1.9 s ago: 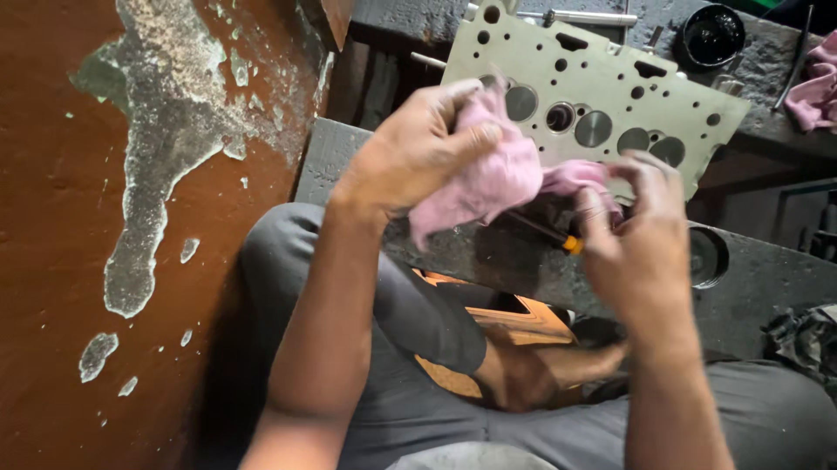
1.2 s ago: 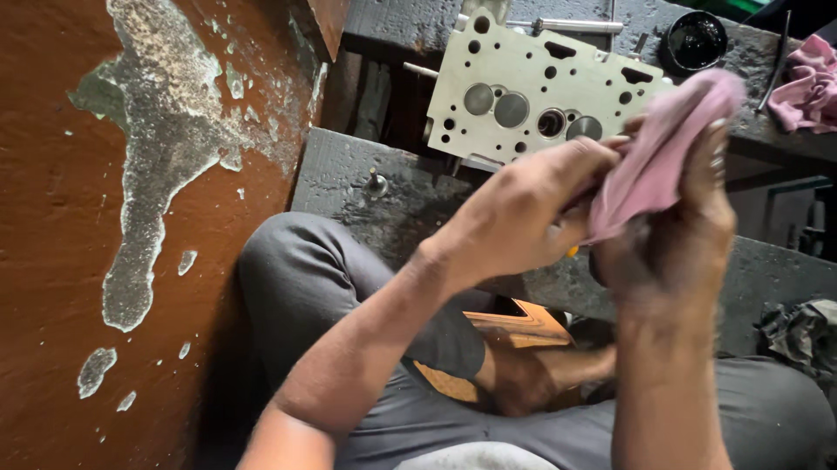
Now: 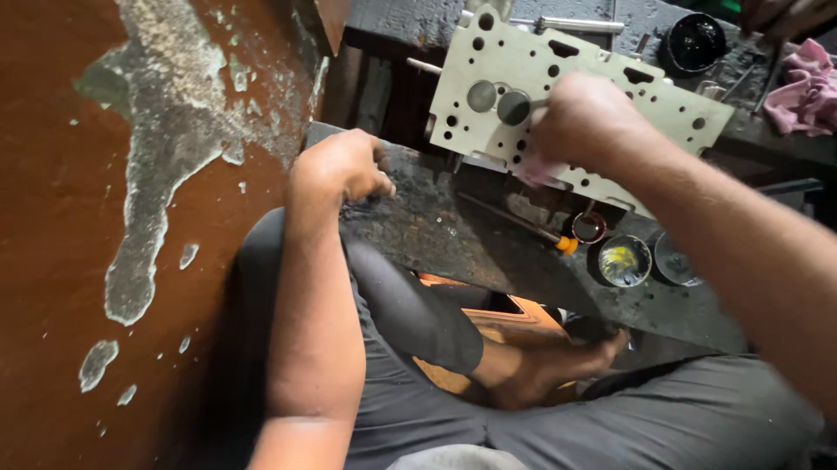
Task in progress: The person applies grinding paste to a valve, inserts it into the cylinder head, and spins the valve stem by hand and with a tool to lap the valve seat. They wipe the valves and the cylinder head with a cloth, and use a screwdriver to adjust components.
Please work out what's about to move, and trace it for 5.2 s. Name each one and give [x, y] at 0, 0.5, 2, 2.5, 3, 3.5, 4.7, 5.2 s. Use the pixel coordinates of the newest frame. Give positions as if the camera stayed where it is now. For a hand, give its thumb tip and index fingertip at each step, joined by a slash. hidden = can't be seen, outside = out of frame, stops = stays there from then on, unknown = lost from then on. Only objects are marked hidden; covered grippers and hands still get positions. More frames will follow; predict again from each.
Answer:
pink cloth: [536, 167] [499, 186] [478, 212] [542, 235] stops
steel engine valve: [428, 165] [492, 159] [473, 113] [466, 85] [476, 89] [473, 85] [566, 146] [568, 157]
left hand: [385, 193]/[373, 167] [490, 129]/[489, 142] [442, 73]/[445, 59] [461, 60]/[458, 54] [476, 63]/[468, 55] [473, 62]/[465, 51] [558, 141]/[556, 118] [563, 154]/[561, 124]
right hand: [537, 127]/[545, 134] [546, 188]/[516, 159] [459, 246]/[473, 207] [659, 282]/[671, 268] [656, 285]/[660, 283] [658, 286]/[661, 284] [572, 206]/[588, 172] [567, 216]/[582, 186]

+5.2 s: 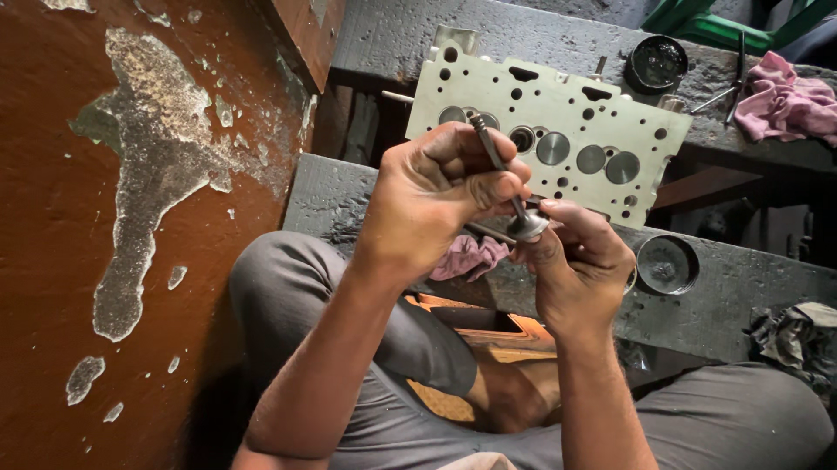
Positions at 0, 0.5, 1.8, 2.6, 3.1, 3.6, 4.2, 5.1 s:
steel engine valve: [506, 180] [506, 187] [527, 190] [527, 193] [532, 196] [519, 197] [516, 193] [423, 125]
left hand: [511, 178]/[509, 152] [508, 188]/[512, 165] [538, 190]/[517, 178] [526, 198]/[530, 175] [539, 200]/[527, 178] [517, 199]/[529, 171] [519, 186]/[515, 166] [422, 119]/[417, 103]
right hand: [534, 233]/[546, 205] [535, 233]/[544, 205] [548, 237]/[558, 212] [551, 231]/[554, 201] [554, 241]/[564, 213] [544, 239]/[550, 208] [523, 235]/[521, 212] [413, 255]/[424, 234]

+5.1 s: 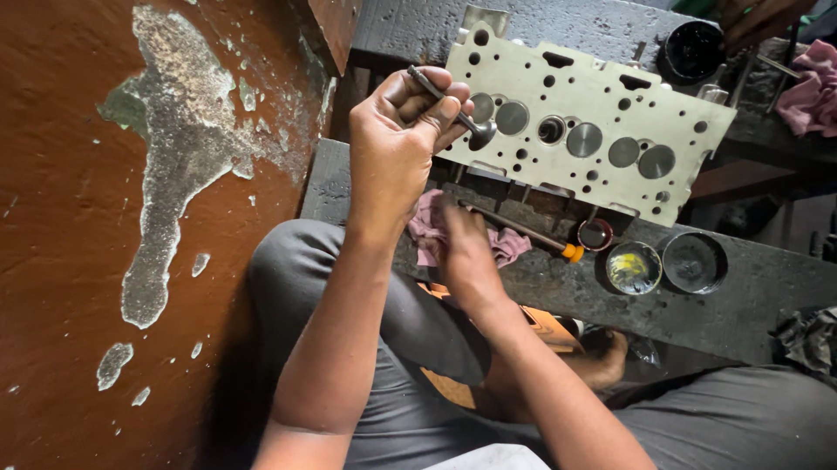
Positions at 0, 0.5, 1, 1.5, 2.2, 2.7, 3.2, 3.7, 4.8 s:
pink cloth: [451, 232] [451, 232] [451, 232] [451, 232] [451, 232] [451, 232] [451, 232] [466, 252] [539, 238]
steel engine valve: [452, 107] [487, 108] [566, 124] [587, 125] [564, 127] [555, 128] stops
left hand: [452, 100]/[448, 83] [504, 109]/[479, 94] [542, 147]/[555, 123] [466, 70]/[443, 31] [443, 70]/[411, 25] [441, 71]/[416, 32] [449, 73]/[425, 35] [550, 195]/[559, 125] [520, 146]/[492, 155]
right hand: [431, 242]/[443, 221] [444, 229]/[461, 178] [588, 133]/[602, 101] [590, 131]/[617, 121] [566, 144]/[577, 128] [545, 143]/[566, 127] [532, 216]/[531, 198] [495, 274]/[493, 262] [542, 184]/[551, 143]

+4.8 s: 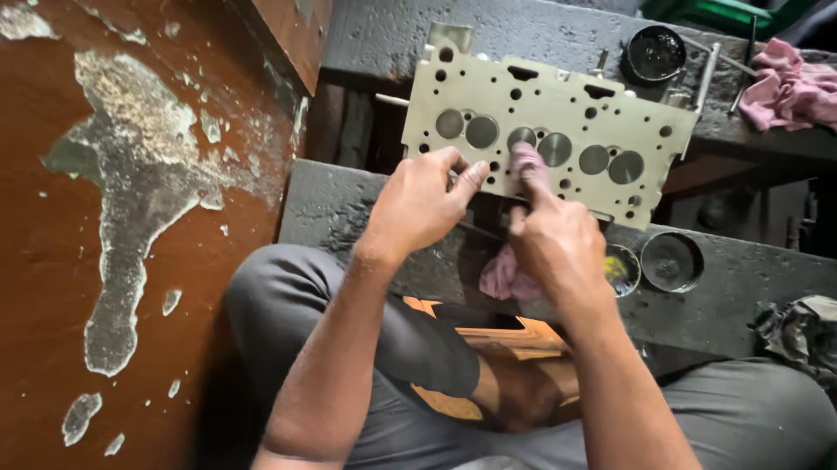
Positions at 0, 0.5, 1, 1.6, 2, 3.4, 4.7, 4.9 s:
pink cloth: [510, 255] [493, 246] [501, 245] [486, 205] [448, 184] [433, 157] [430, 292] [427, 292]
lapping stick with orange suction cup: [487, 234] hidden hidden hidden [536, 259] [534, 209] [560, 148] [558, 146]
left hand: [483, 167]/[459, 176] [500, 152]/[494, 160] [483, 133]/[470, 141] [456, 141]/[493, 167] [429, 133]/[448, 172] [471, 136]/[450, 106] [462, 267]/[432, 248] [462, 248]/[429, 236]
right hand: [511, 200]/[517, 159] [503, 210]/[525, 155] [516, 203]/[517, 159] [456, 200]/[463, 167] [438, 227]/[455, 223] [504, 184]/[512, 172] [526, 149]/[533, 142] [519, 146]/[529, 137]

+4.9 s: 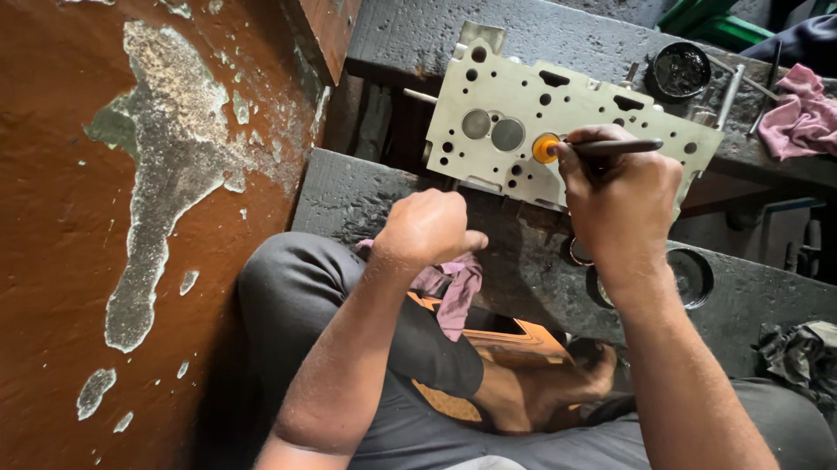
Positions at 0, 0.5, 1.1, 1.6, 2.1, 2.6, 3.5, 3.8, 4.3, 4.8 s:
pink cloth: [447, 285] [450, 279] [450, 279] [450, 279] [450, 279] [450, 279] [450, 279] [450, 279] [450, 279] [385, 354]
steel engine valve: hidden hidden hidden hidden hidden [563, 133] [571, 171] [474, 167] [395, 245] [413, 256]
lapping stick with orange suction cup: [599, 149] [581, 144] [610, 126] [581, 140] [579, 147] [686, 186] [640, 227] [555, 315] [469, 321] [478, 230]
left hand: [482, 243]/[449, 229] [515, 143]/[495, 130] outside [685, 196]/[625, 83] [482, 60]/[480, 49] [524, 133]/[549, 109] [549, 151]/[565, 140] [469, 121]/[486, 123] [400, 166]/[412, 159] [425, 194]/[438, 181]
right hand: [558, 146]/[569, 137] [548, 142]/[587, 97] [604, 155]/[607, 108] [779, 14]/outside [578, 152]/[599, 143] [751, 185]/[706, 185] [638, 201]/[608, 209] [525, 304]/[543, 308] [509, 376]/[505, 323] [420, 399]/[408, 356]

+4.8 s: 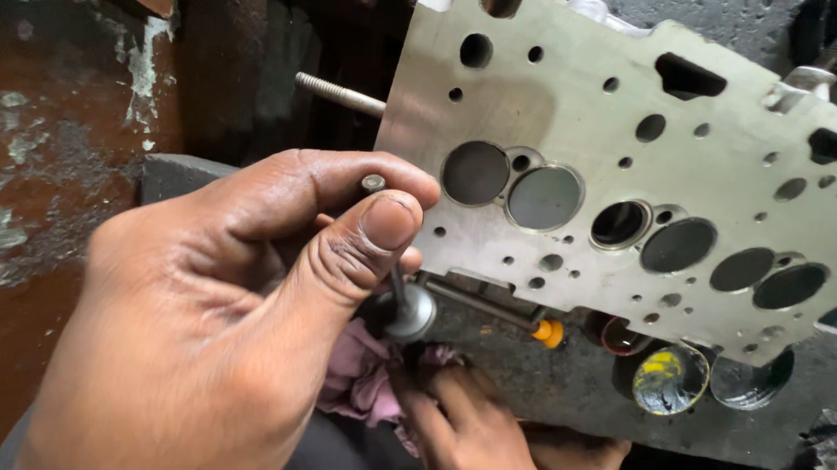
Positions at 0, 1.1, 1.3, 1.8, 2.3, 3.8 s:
pink cloth: [370, 375] [483, 272] [561, 251] [637, 119] [558, 217] [410, 265]
steel engine valve: [396, 274] [436, 117] [443, 121] [446, 127] [447, 106] [467, 106]
left hand: [405, 214]/[421, 196] [447, 105]/[441, 98] [452, 107]/[447, 100] [457, 108]/[451, 101] [456, 93]/[451, 85] [484, 100]/[475, 83]
right hand: [411, 413]/[397, 370] [527, 256]/[499, 245] [641, 206]/[577, 196] [524, 167]/[541, 166] [523, 144]/[532, 163] [679, 325]/[679, 307]

